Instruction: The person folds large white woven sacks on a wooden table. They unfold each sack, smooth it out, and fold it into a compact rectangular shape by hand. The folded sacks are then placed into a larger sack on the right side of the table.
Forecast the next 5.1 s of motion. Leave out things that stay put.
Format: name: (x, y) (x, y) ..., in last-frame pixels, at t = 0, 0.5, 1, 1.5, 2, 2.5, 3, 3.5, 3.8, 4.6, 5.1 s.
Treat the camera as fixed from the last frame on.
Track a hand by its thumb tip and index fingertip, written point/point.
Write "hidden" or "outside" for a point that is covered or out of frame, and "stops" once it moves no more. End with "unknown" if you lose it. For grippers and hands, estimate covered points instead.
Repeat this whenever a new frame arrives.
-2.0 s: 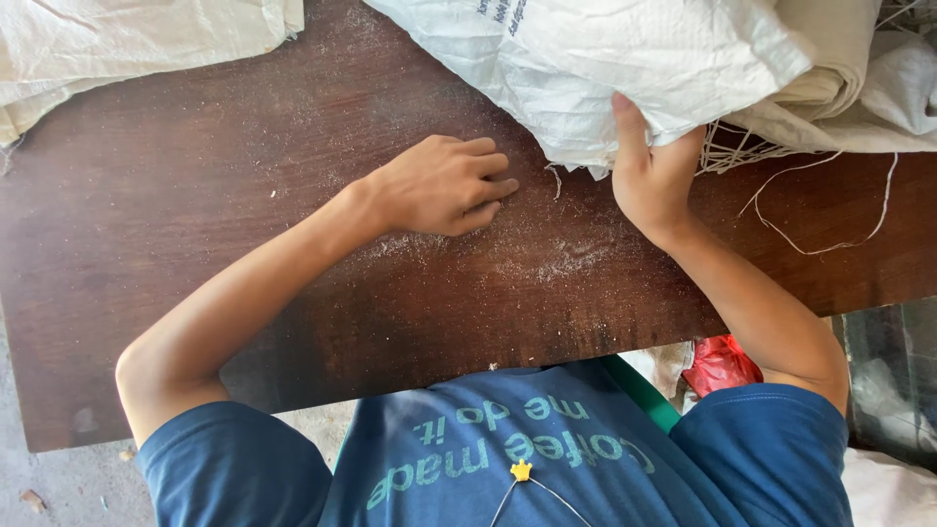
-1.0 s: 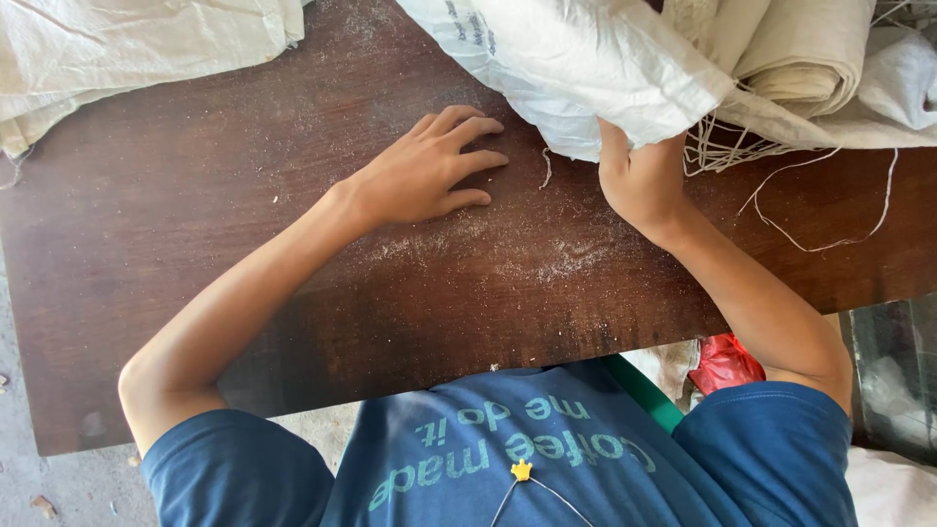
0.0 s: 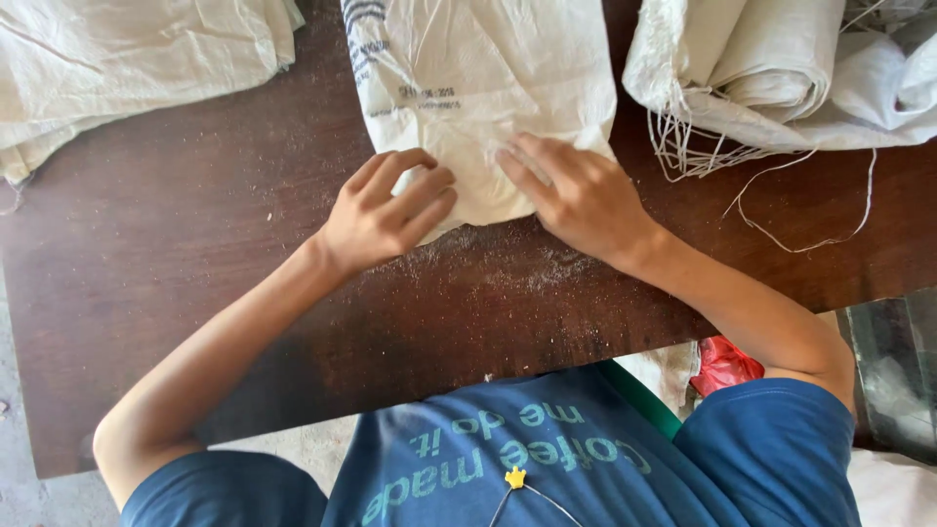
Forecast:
white woven sack with gear print: (483, 95) (481, 88) (493, 103) (487, 107) (486, 98) (486, 101) (492, 89) (484, 102) (477, 111) (488, 108) (473, 142)
left hand: (447, 197)/(453, 195) (445, 215)/(436, 175) (451, 217)/(462, 172) (474, 213)/(454, 197) (484, 243)/(479, 137) (464, 190)/(471, 125) (484, 162)/(475, 91) (486, 168)/(452, 94) (476, 154)/(464, 103) (466, 174)/(466, 57) (452, 198)/(434, 117)
right hand: (536, 169)/(497, 153) (517, 179)/(500, 174) (490, 189)/(488, 171) (483, 251)/(500, 177) (486, 196)/(496, 153) (481, 203)/(485, 115) (484, 152)/(484, 110) (481, 156)/(493, 104) (481, 185)/(499, 81) (502, 142)/(505, 110) (481, 198)/(480, 108)

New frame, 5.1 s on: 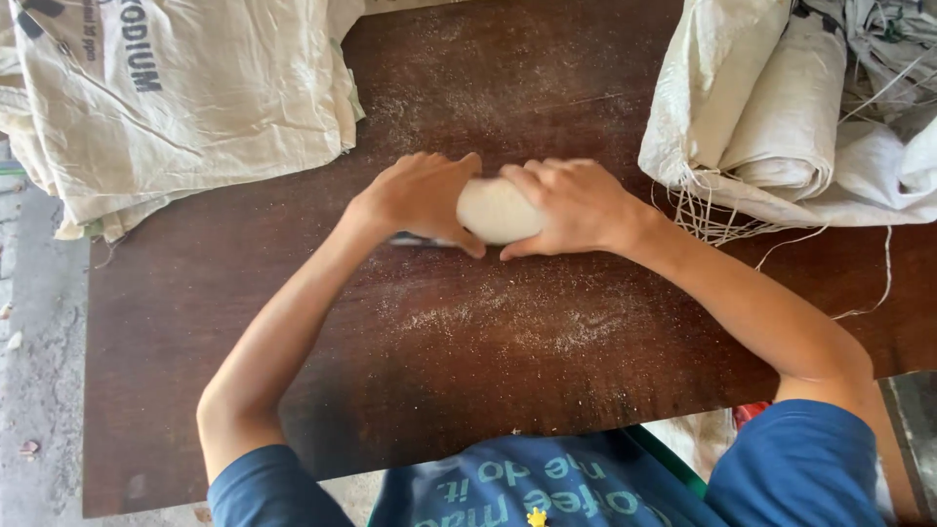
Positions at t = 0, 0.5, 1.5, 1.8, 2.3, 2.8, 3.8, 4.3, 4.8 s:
white woven sack with gear print: (498, 209) (490, 234) (548, 223) (685, 193) (917, 88) (808, 77) (798, 80) stops
white woven sack with YODIUM lettering: (183, 88) (183, 88) (183, 88) (183, 88) (183, 88) (183, 88) (183, 88) (183, 88) (206, 65)
left hand: (477, 256)/(463, 184) (462, 277)/(478, 184) (476, 247)/(530, 173) (581, 199)/(625, 111) (709, 148)/(723, 99) (677, 131)/(712, 73) (657, 170)/(703, 107) (331, 152)/(332, 115) (102, 114)/(43, 111)
right hand: (504, 256)/(505, 178) (493, 261)/(509, 217) (575, 268)/(550, 192) (707, 278)/(701, 213) (851, 177)/(928, 94) (778, 107)/(809, 76) (682, 170)/(735, 101) (478, 185)/(460, 138) (448, 187)/(427, 142)

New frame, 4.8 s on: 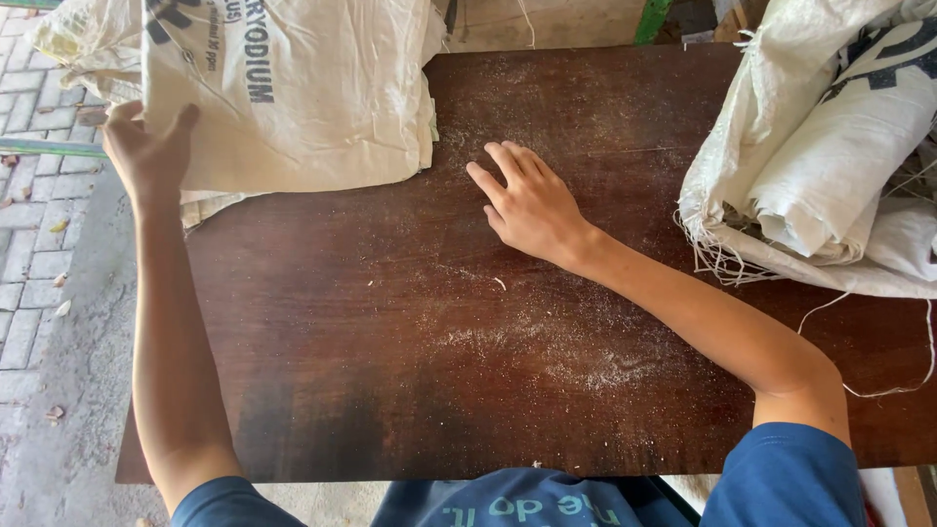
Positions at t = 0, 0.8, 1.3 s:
white woven sack with YODIUM lettering: (286, 81) (395, 83) (417, 77)
left hand: (191, 115)/(143, 109) (355, 51)/(347, 0) (343, 103)/(322, 50)
right hand: (488, 210)/(474, 166) (485, 106)/(482, 64) (567, 96)/(561, 64)

